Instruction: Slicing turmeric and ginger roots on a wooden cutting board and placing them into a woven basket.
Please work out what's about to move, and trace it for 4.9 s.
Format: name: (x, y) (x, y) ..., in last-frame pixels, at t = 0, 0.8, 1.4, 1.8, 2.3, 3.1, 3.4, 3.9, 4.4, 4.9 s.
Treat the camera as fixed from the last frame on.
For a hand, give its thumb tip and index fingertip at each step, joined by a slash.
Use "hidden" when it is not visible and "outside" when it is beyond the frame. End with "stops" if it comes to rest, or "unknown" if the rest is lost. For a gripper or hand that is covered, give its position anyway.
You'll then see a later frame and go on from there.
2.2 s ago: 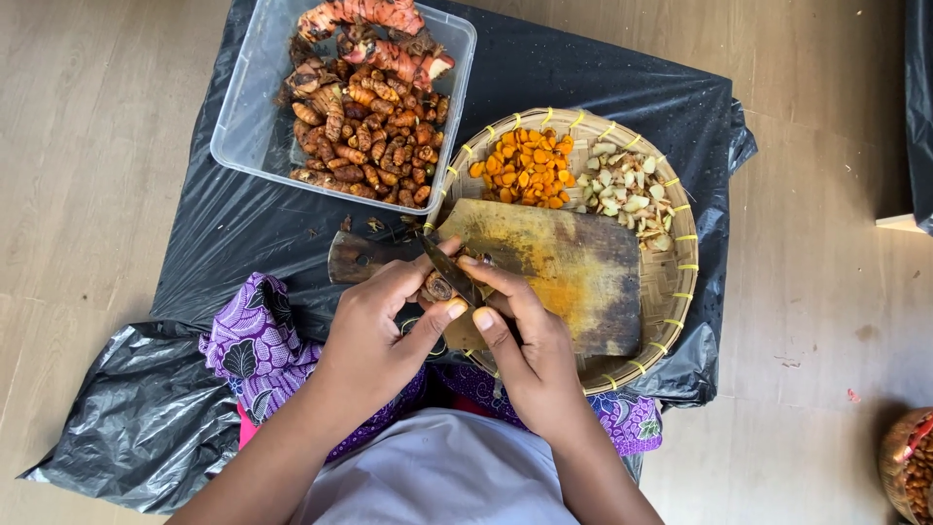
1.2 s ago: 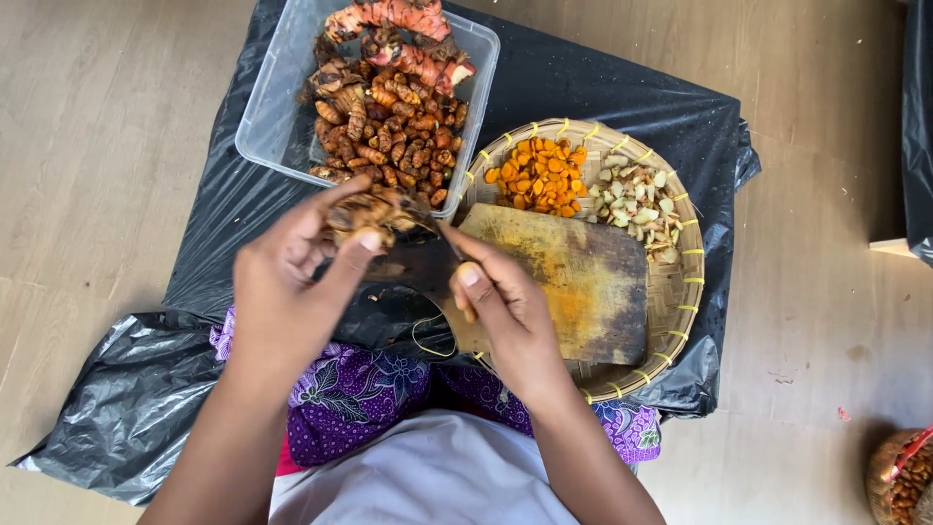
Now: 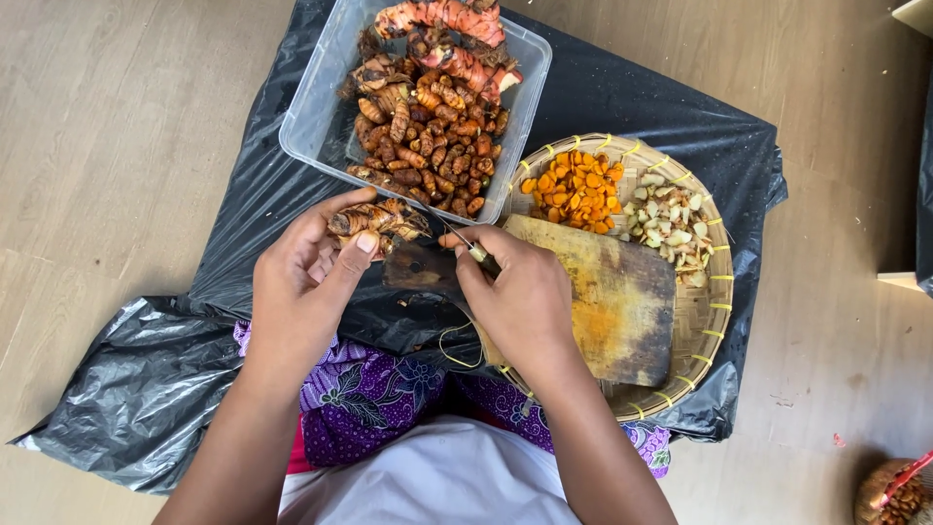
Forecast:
small dark-bladed knife: (468, 245) (466, 244) (433, 251) (439, 253) (483, 282) (552, 347) (543, 325) (528, 305) (525, 298) (523, 306)
knobby brown ginger-like root: (376, 222) (380, 225) (390, 238) (398, 258) (428, 258) (530, 288) (527, 282) (522, 285) (518, 278) (525, 281)
left hand: (374, 244)/(367, 192) (378, 245)/(371, 194) (393, 265)/(383, 212) (411, 289)/(381, 238) (438, 280)/(423, 244) (526, 279)/(522, 264) (520, 280)/(520, 260) (513, 275)/(519, 263) (506, 268)/(515, 251) (519, 263)/(518, 264)
right hand: (469, 258)/(455, 246) (450, 254)/(453, 242) (448, 270)/(447, 203) (446, 278)/(441, 224) (502, 307)/(502, 245) (560, 376)/(572, 338) (566, 369)/(579, 335) (547, 347)/(551, 332) (542, 339)/(548, 322) (535, 342)/(543, 328)

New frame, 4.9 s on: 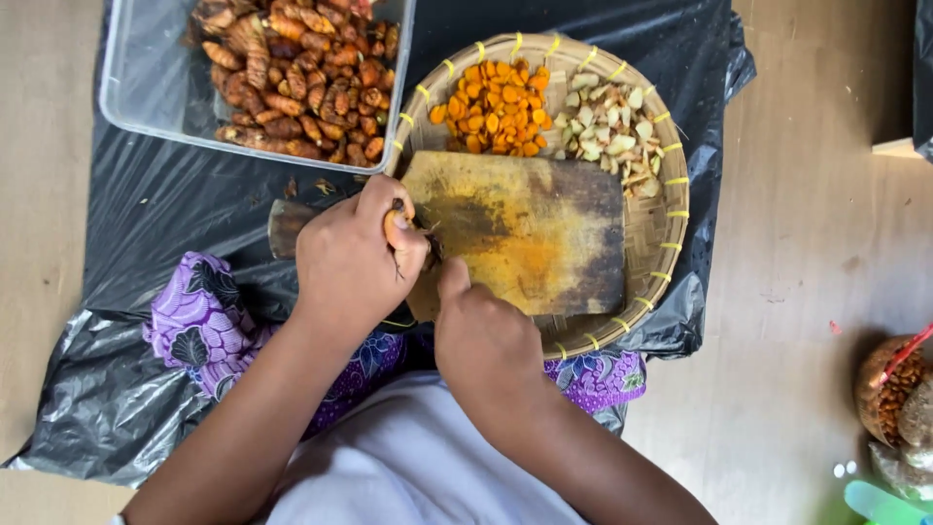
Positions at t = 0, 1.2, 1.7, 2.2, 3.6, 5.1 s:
small dark-bladed knife: (440, 258) (458, 252) (333, 182) (314, 187) (467, 317) (478, 311)
knobby brown ginger-like root: (410, 233) (298, 229) (239, 218) (230, 222) (459, 262) (480, 262)
left hand: (396, 214)/(399, 215) (233, 184)/(269, 183) (148, 182)/(211, 183) (134, 183)/(204, 183) (444, 306)/(485, 222) (475, 306)/(487, 220)
right hand: (458, 295)/(467, 277) (441, 299)/(477, 241) (324, 218)/(336, 182) (308, 222)/(312, 210) (484, 339)/(507, 249) (491, 333)/(514, 253)

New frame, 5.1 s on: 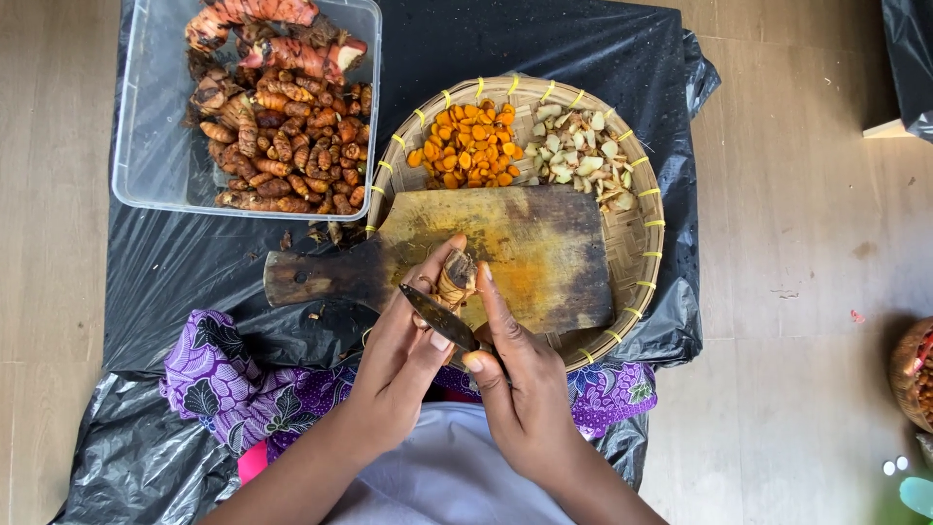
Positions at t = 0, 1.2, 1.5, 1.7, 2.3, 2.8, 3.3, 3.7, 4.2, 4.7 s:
small dark-bladed knife: (458, 332) (451, 306) (454, 302) (452, 298) (452, 293) (479, 302) (446, 294) (485, 257) (323, 239) (333, 274)
knobby brown ginger-like root: (450, 286) (439, 276) (446, 273) (446, 272) (437, 264) (421, 259) (413, 285) (374, 261) (213, 249) (277, 264)
left hand: (447, 328)/(456, 246) (438, 321)/(454, 239) (446, 321)/(457, 242) (448, 320)/(454, 240) (443, 312)/(452, 263) (415, 288)/(428, 225) (434, 318)/(440, 244) (392, 298)/(382, 198) (251, 287)/(192, 196) (314, 304)/(265, 222)
right hand: (471, 352)/(487, 273) (470, 330)/(469, 274) (473, 328)/(483, 272) (473, 323)/(481, 271) (475, 321)/(478, 266) (490, 316)/(487, 250) (460, 309)/(427, 249) (448, 269)/(446, 246) (320, 275)/(348, 258) (356, 281)/(345, 217)

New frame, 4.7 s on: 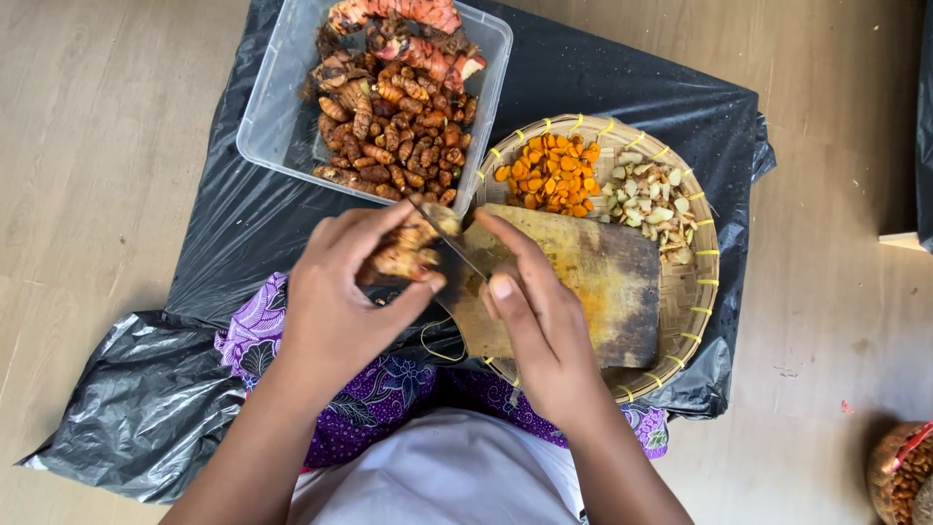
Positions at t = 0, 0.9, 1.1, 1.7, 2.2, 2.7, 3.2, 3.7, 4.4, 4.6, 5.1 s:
small dark-bladed knife: (472, 267) (547, 348) (551, 359) (561, 360) (559, 352) (554, 355) (562, 348) (562, 333) (559, 334) (553, 324) (500, 284)
knobby brown ginger-like root: (408, 245) (548, 316) (555, 330) (557, 328) (562, 323) (545, 323) (560, 325) (562, 313) (559, 312) (551, 299) (478, 267)
left hand: (429, 290)/(409, 204) (537, 361)/(568, 297) (547, 376)/(578, 309) (552, 375)/(570, 309) (564, 368)/(582, 303) (528, 334)/(553, 303) (524, 313)/(555, 293) (549, 332)/(561, 288) (543, 330)/(552, 289) (539, 324)/(538, 277) (467, 282)/(479, 252)
right hand: (502, 278)/(488, 217) (567, 369)/(580, 302) (573, 381)/(586, 319) (583, 380)/(592, 321) (582, 374)/(592, 317) (576, 376)/(579, 323) (583, 379)/(594, 318) (583, 359)/(590, 307) (580, 363)/(591, 309) (575, 350)/(583, 297) (520, 301)/(525, 231)

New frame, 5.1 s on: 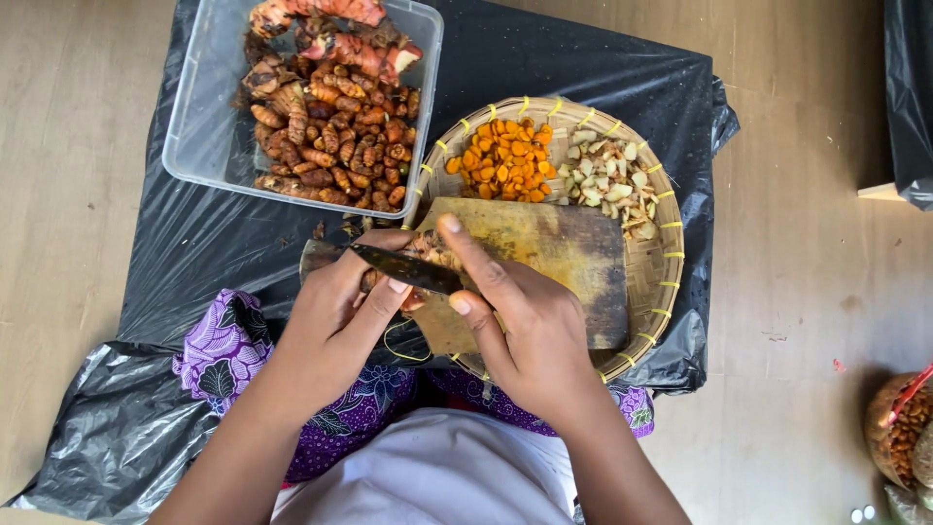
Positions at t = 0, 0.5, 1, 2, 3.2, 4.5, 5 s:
small dark-bladed knife: (434, 279) (389, 214) (369, 240) (396, 238) (517, 292) (477, 263) (518, 308)
knobby brown ginger-like root: (415, 264) (316, 245) (287, 238) (338, 248) (466, 265) (456, 268) (457, 263)
left hand: (403, 280)/(418, 248) (296, 254)/(318, 229) (239, 242)/(280, 216) (308, 265)/(334, 221) (452, 285)/(480, 244) (456, 302)/(470, 277) (449, 303)/(479, 247)
right hand: (459, 293)/(452, 221) (417, 239)/(389, 203) (363, 264)/(344, 244) (389, 274)/(384, 220) (528, 328)/(521, 280) (495, 298)/(481, 251) (536, 342)/(516, 294)

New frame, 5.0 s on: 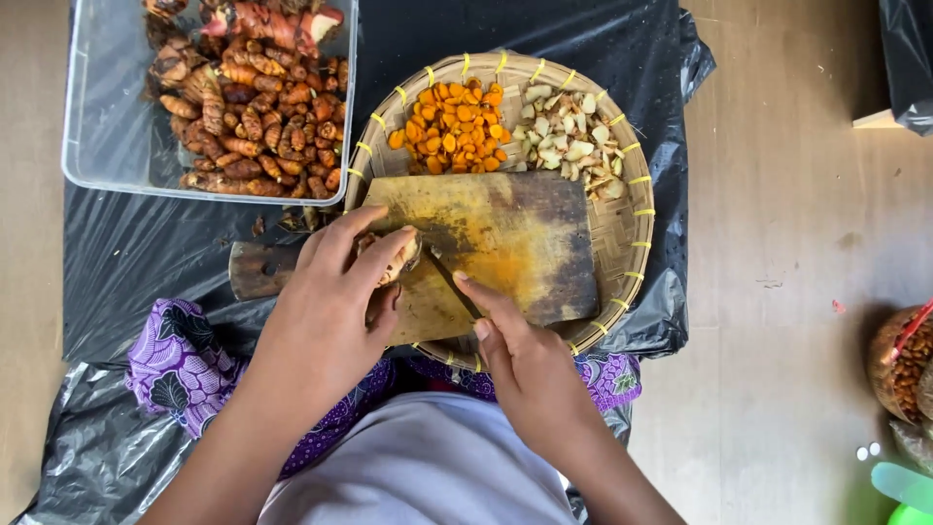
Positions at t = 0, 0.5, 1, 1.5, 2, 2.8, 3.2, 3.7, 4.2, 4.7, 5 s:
small dark-bladed knife: (464, 298) (445, 329) (419, 330) (416, 331) (421, 295) (417, 358) (466, 290) (440, 246) (326, 231) (298, 246) (299, 246)
knobby brown ginger-like root: (388, 258) (385, 287) (396, 285) (406, 293) (404, 298) (375, 328) (388, 322) (314, 257) (217, 264) (177, 274) (185, 278)
left hand: (387, 301)/(408, 237) (399, 312)/(398, 262) (383, 328)/(376, 265) (389, 336)/(397, 276) (405, 323)/(396, 281) (355, 363)/(387, 320) (373, 345)/(399, 307) (322, 288)/(308, 232) (240, 293)/(198, 242) (206, 294)/(156, 255) (214, 304)/(167, 261)
right hand: (485, 332)/(461, 282) (456, 353)/(451, 291) (440, 347)/(444, 272) (437, 352)/(443, 277) (440, 326)/(437, 275) (446, 371)/(432, 326) (476, 301)/(447, 266) (440, 256)/(453, 237) (324, 256)/(309, 231) (307, 275)/(265, 249) (300, 265)/(274, 253)

